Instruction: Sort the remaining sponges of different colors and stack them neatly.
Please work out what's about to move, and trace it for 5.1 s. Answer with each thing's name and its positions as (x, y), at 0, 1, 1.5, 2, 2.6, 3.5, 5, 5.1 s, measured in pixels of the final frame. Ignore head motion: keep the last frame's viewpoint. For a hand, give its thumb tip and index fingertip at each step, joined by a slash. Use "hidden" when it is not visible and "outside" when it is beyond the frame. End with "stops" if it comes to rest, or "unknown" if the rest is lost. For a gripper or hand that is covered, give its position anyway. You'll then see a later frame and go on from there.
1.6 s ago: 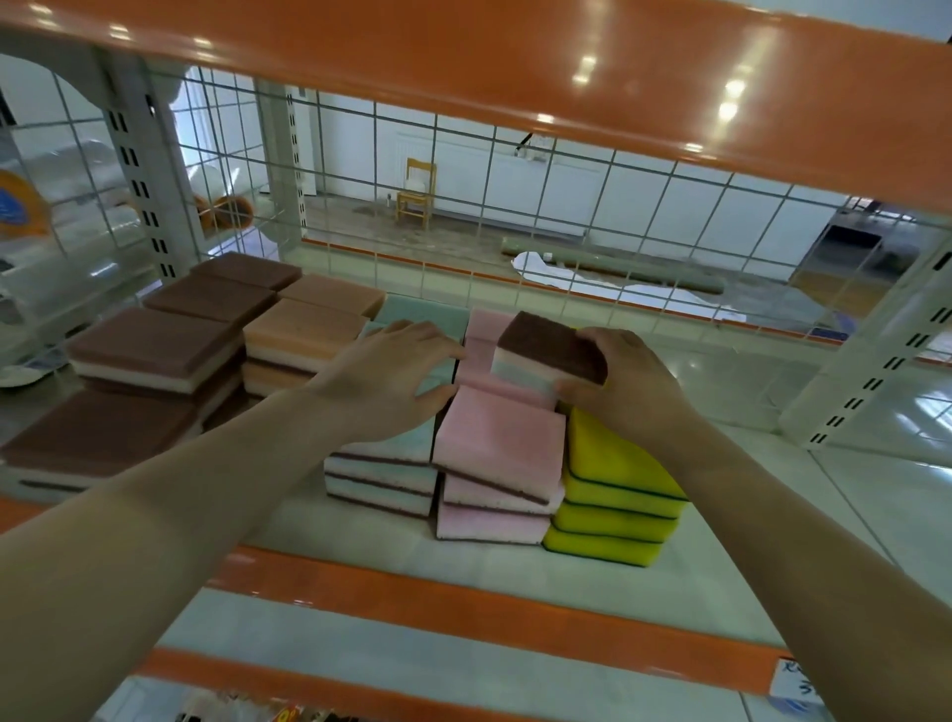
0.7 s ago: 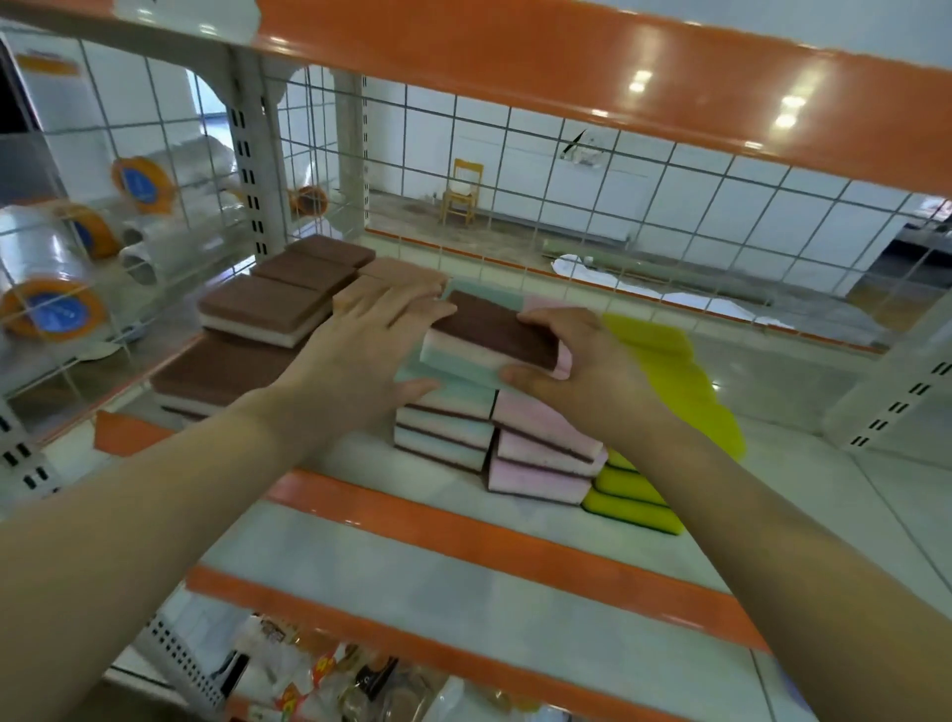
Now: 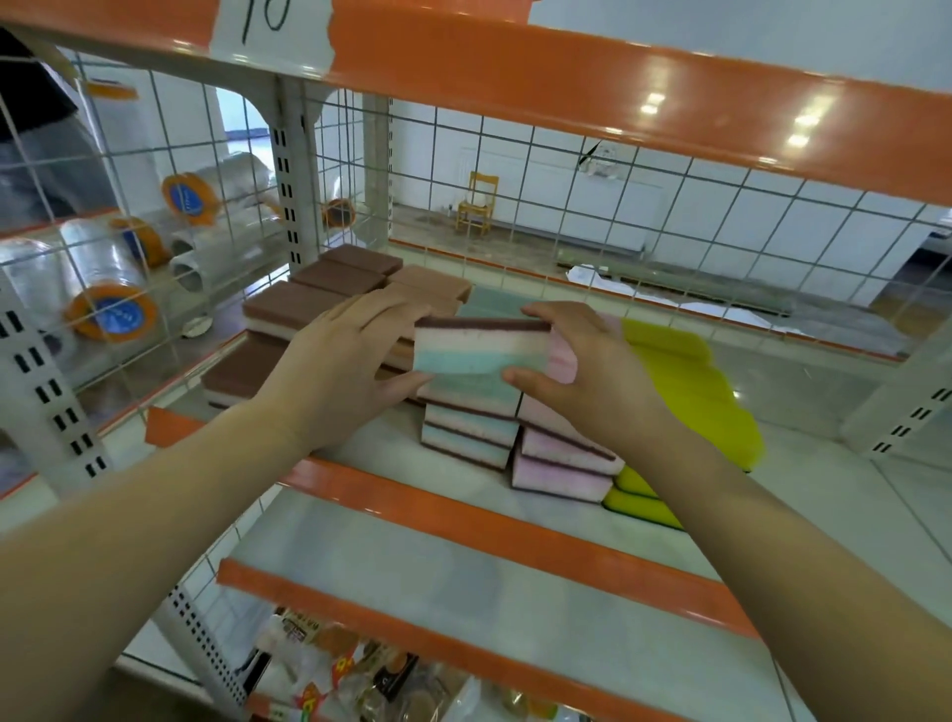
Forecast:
teal sponge with brown scouring pad: (480, 351) (451, 396) (433, 459) (447, 478) (451, 470) (461, 462) stops
left hand: (424, 373)/(415, 311) (414, 365)/(414, 349) (366, 376)/(368, 372) (384, 441)/(391, 429) (403, 480)/(425, 451) (423, 485)/(438, 451) (492, 394)/(495, 328) (495, 392)/(500, 331)
right hand: (500, 371)/(517, 305) (491, 452)/(487, 348) (458, 501)/(456, 411) (458, 514)/(467, 438) (463, 508)/(472, 484) (462, 498)/(471, 449) (556, 397)/(568, 357) (553, 398)/(566, 356)

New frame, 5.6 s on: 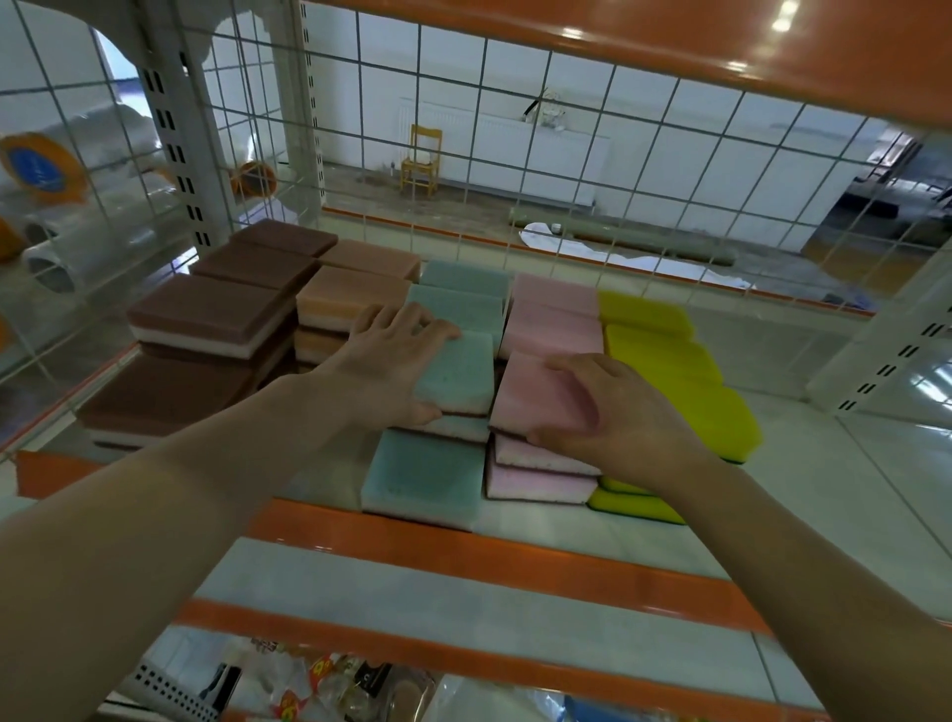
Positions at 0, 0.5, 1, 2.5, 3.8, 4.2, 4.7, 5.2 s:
pink sponge with brown scouring pad: (540, 399) (542, 401) (551, 380) (562, 389) (562, 389) (562, 389) (562, 389) hidden
left hand: (452, 405)/(464, 321) (456, 409)/(476, 321) (457, 402)/(470, 319) (541, 443)/(567, 348) (640, 491)/(673, 430) (853, 615)/(859, 548) outside outside
right hand: (525, 430)/(537, 351) (536, 434)/(541, 356) (546, 416)/(542, 344) (623, 460)/(621, 357) (706, 509)/(705, 437) (933, 632)/(921, 543) outside outside

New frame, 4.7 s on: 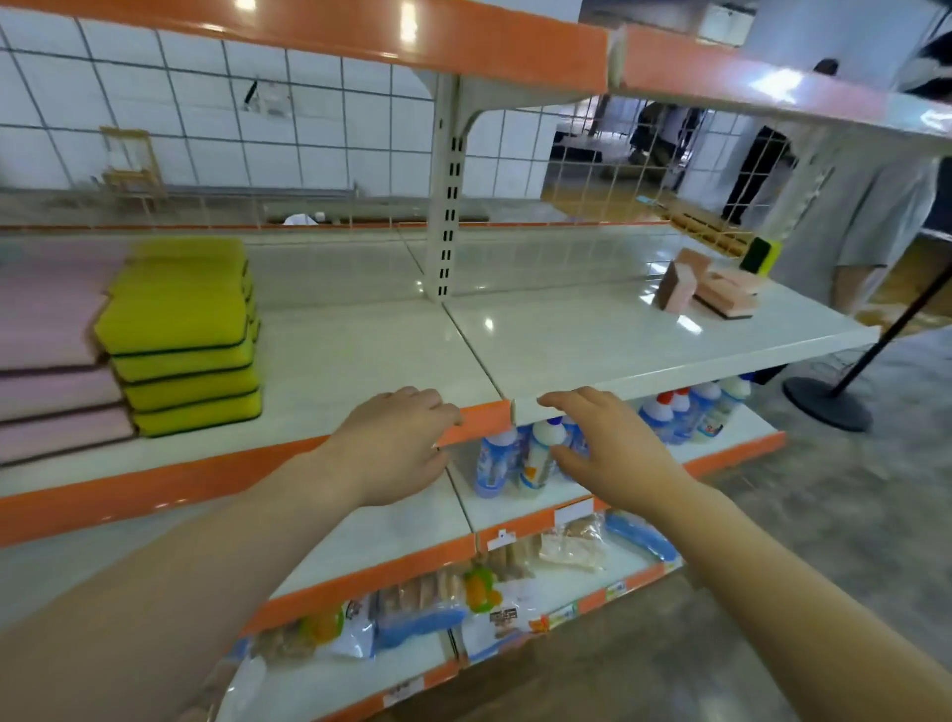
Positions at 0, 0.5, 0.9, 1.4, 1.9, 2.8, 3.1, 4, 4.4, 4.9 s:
pink sponge with brown scouring pad: (675, 287) (675, 287) (675, 287) (675, 287) (675, 287) (683, 280) (673, 282) (662, 294) (633, 314) (576, 336)
orange sponge with brown scouring pad: (726, 298) (726, 298) (726, 298) (726, 298) (726, 298) (729, 295) (722, 298) (730, 309) (696, 321) (629, 337)
left hand: (459, 432)/(476, 401) (576, 424)/(581, 411) (630, 366)/(636, 355) (667, 322)/(676, 308) (709, 299)/(706, 284) (709, 281)/(686, 262) (694, 280)/(670, 267) (680, 294)/(661, 288) (657, 316)/(638, 310) (606, 339)/(585, 332)
right hand: (550, 436)/(533, 385) (672, 437)/(656, 404) (705, 391)/(695, 367) (743, 352)/(734, 334) (777, 320)/(767, 305) (744, 298)/(748, 282) (731, 303)/(745, 292) (756, 312)/(759, 307) (726, 328)/(727, 316) (665, 353)/(660, 323)

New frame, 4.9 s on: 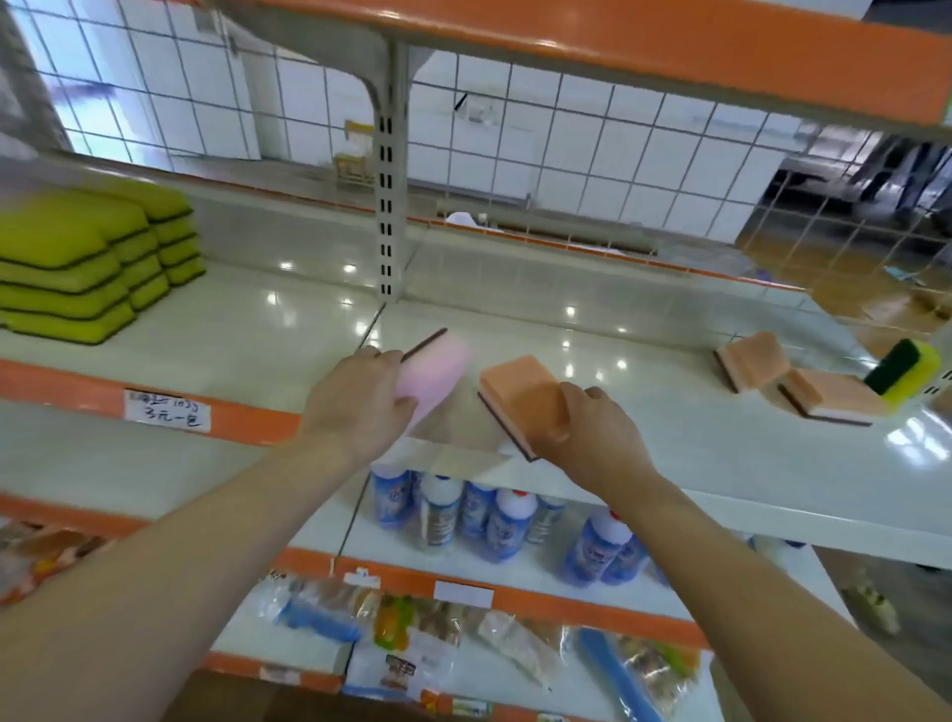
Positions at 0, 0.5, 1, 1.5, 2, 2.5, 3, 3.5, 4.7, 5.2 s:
pink sponge with brown scouring pad: (430, 375) (182, 410) outside outside outside outside outside outside outside outside
orange sponge with brown scouring pad: (522, 403) (299, 427) (87, 442) outside outside outside outside outside outside outside
left hand: (413, 385)/(400, 368) (110, 434)/(113, 391) outside outside outside outside outside outside outside outside
right hand: (533, 439)/(559, 399) (288, 468)/(329, 420) (55, 482)/(118, 412) outside outside outside outside outside outside outside

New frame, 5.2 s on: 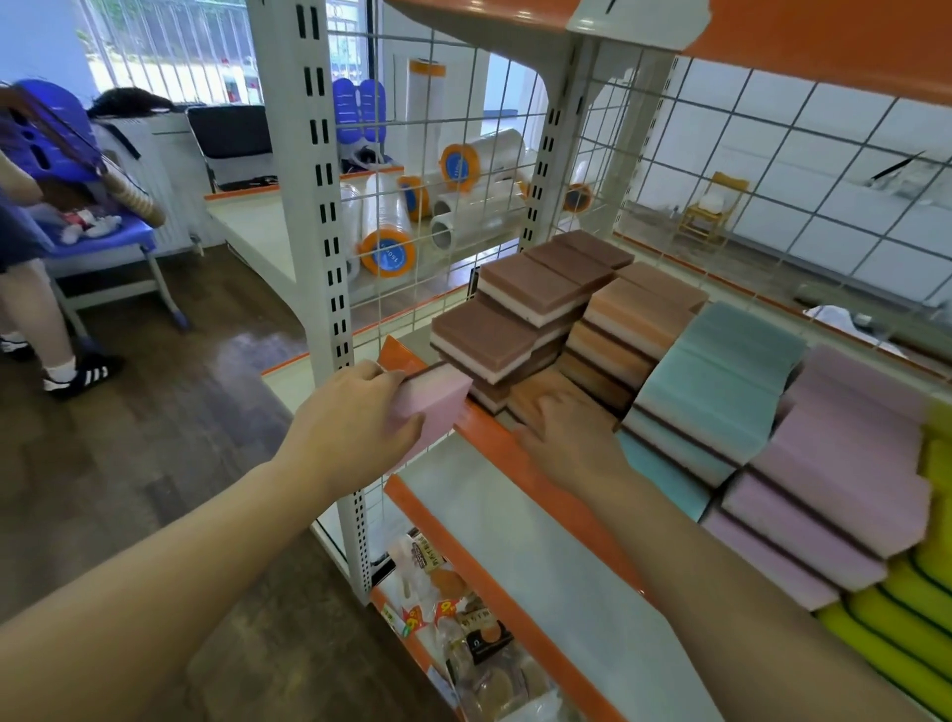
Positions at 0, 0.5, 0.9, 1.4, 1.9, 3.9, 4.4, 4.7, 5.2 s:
pink sponge with brown scouring pad: (433, 403) (427, 404) (427, 418) (431, 429) (452, 489) (792, 607) (761, 591) (742, 583) (737, 575)
orange sponge with brown scouring pad: (544, 399) (551, 390) (564, 390) (567, 389) (578, 397) stops
left hand: (430, 403)/(417, 357) (424, 402)/(410, 360) (427, 413)/(416, 367) (427, 418)/(421, 370) (433, 460)/(423, 445) unknown
right hand: (514, 417)/(538, 422) (518, 405)/(541, 395) (524, 410)/(545, 394) (528, 412)/(548, 385) (491, 518)/(489, 416) (813, 659)/(843, 576) (780, 650)/(804, 574) (774, 637)/(781, 590) (738, 646)/(730, 572)

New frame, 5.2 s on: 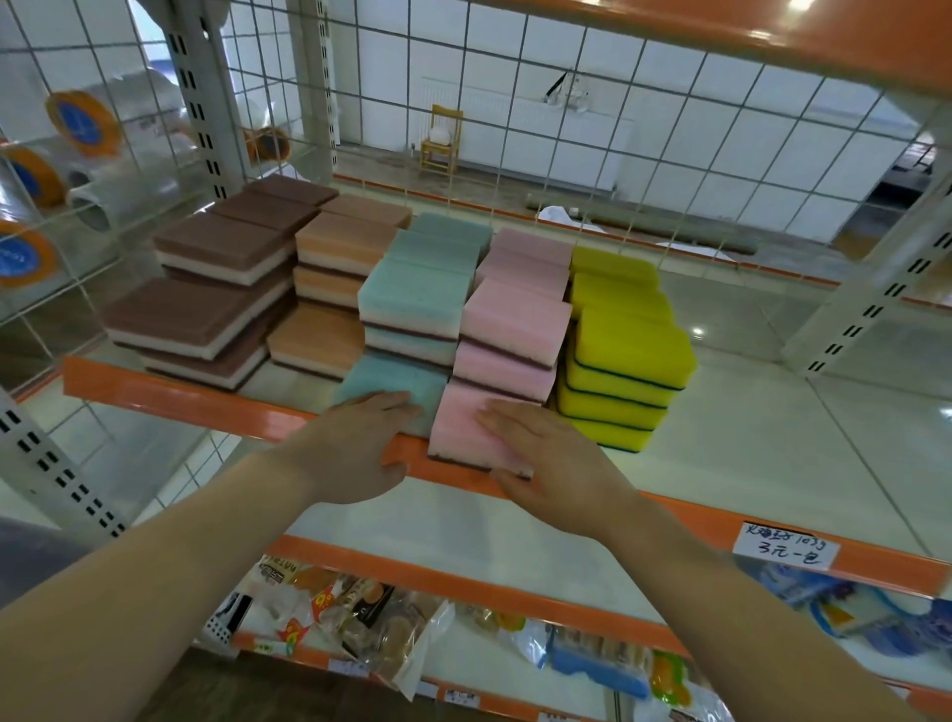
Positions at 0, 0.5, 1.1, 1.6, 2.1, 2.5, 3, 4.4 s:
pink sponge with brown scouring pad: (479, 426) (483, 416) (484, 411) (508, 419) (508, 419) hidden hidden hidden
left hand: (418, 456)/(428, 395) (414, 452)/(430, 391) (429, 456)/(433, 393) (484, 455)/(492, 440) (732, 532)/(744, 503) (942, 625)/(927, 593) outside outside
right hand: (491, 476)/(480, 427) (488, 456)/(481, 410) (480, 457)/(477, 407) (562, 486)/(562, 444) (842, 581)/(827, 529) outside outside outside

